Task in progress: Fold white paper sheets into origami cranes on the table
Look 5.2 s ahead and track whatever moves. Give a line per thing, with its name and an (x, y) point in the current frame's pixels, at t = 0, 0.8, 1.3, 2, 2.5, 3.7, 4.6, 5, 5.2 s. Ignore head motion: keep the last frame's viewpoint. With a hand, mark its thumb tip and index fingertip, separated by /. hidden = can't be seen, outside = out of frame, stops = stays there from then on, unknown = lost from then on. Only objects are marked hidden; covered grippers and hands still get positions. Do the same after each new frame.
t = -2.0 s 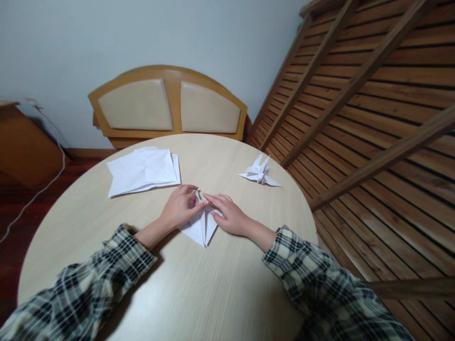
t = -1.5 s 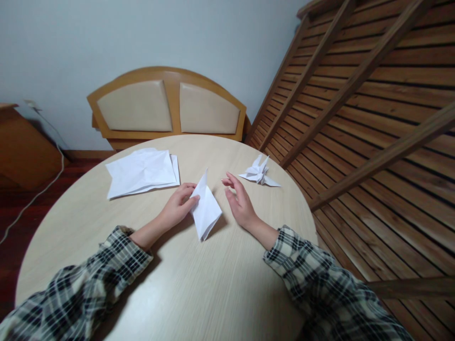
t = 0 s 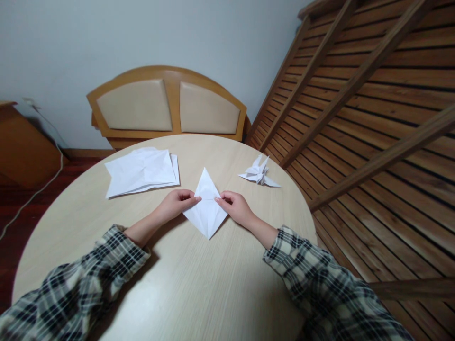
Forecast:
partly folded white origami paper: (207, 205) (207, 210) (208, 196) (209, 188) stops
left hand: (203, 200)/(194, 208) (201, 208)/(205, 201) (203, 200)/(209, 193) (201, 192)/(208, 186) (207, 204)/(210, 187) (208, 206)/(212, 190) (206, 209)/(212, 191) (206, 209)/(210, 186) (203, 207)/(210, 184)
right hand: (215, 199)/(219, 206) (214, 201)/(221, 210) (213, 190)/(216, 191) (224, 184)/(216, 186) (222, 188)/(216, 187) (221, 190)/(215, 190) (218, 190)/(219, 192) (213, 188)/(217, 191) (212, 188)/(216, 190)

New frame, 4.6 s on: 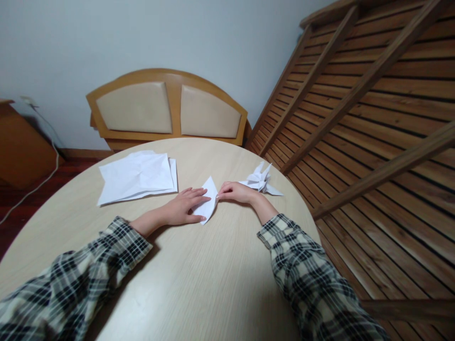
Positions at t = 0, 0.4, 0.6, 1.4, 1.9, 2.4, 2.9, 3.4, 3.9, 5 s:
left hand: (203, 219)/(210, 200) (204, 220)/(209, 195) (201, 217)/(208, 192) (200, 217)/(207, 204) (207, 216)/(207, 202) (204, 222)/(207, 203) (204, 223)/(206, 203) (207, 219)/(206, 203) (188, 201)/(203, 193) (200, 201)/(203, 202)

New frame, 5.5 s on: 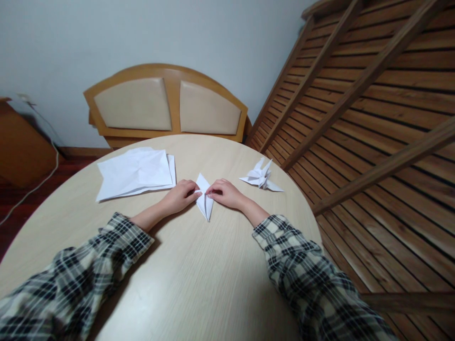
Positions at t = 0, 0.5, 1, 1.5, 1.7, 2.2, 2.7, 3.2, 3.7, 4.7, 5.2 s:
left hand: (202, 193)/(199, 196) (201, 196)/(198, 195) (200, 196)/(198, 196) (204, 201)/(200, 197) (206, 208)/(200, 197) (206, 215)/(200, 198) (192, 192)/(198, 194) (191, 192)/(198, 194) (192, 191)/(198, 194) (193, 200)/(200, 197) (198, 213)/(200, 203)

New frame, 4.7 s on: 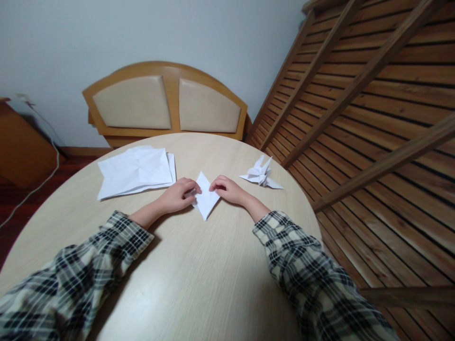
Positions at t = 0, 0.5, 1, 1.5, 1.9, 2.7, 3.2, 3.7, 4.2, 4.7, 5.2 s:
left hand: (193, 198)/(200, 195) (198, 211)/(200, 201) (199, 209)/(195, 203) (199, 206)/(193, 202) (195, 207)/(197, 206) (198, 200)/(195, 202) (193, 187)/(191, 188) (192, 184)/(191, 184) (197, 191)/(194, 193) (195, 188)/(194, 191) (192, 190)/(197, 182)
right hand: (217, 191)/(210, 192) (217, 191)/(211, 194) (216, 191)/(210, 194) (216, 191)/(211, 194) (217, 191)/(211, 194) (212, 189)/(211, 194) (216, 180)/(213, 191) (210, 195)/(212, 194) (211, 190)/(214, 193) stops

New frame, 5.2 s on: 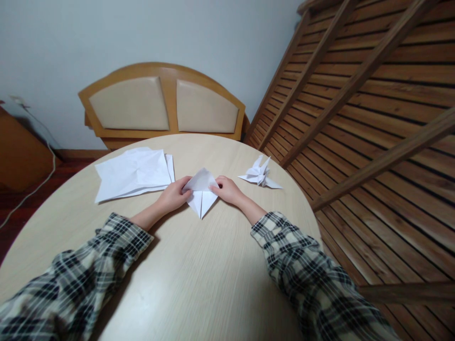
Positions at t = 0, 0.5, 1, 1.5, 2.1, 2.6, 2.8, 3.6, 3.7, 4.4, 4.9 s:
left hand: (191, 191)/(196, 183) (192, 190)/(195, 181) (190, 189)/(195, 180) (187, 182)/(196, 179) (193, 181)/(199, 183) (195, 183)/(200, 184) (193, 179)/(198, 183) (186, 190)/(185, 194) (186, 190)/(184, 194) (189, 180)/(193, 182) (194, 185)/(200, 187)

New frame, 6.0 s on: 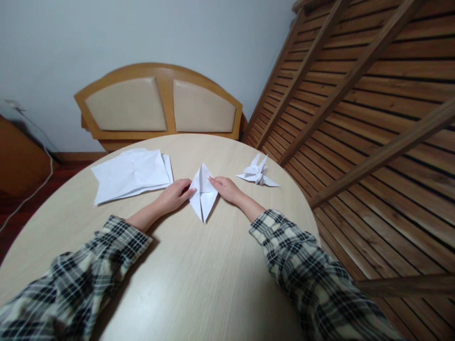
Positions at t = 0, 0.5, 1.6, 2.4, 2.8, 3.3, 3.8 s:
right hand: (207, 178)/(216, 190) (206, 180)/(214, 192) (210, 190)/(206, 188) (207, 180)/(211, 191) (212, 172)/(213, 190) (215, 191)/(209, 193) (213, 193)/(211, 196)

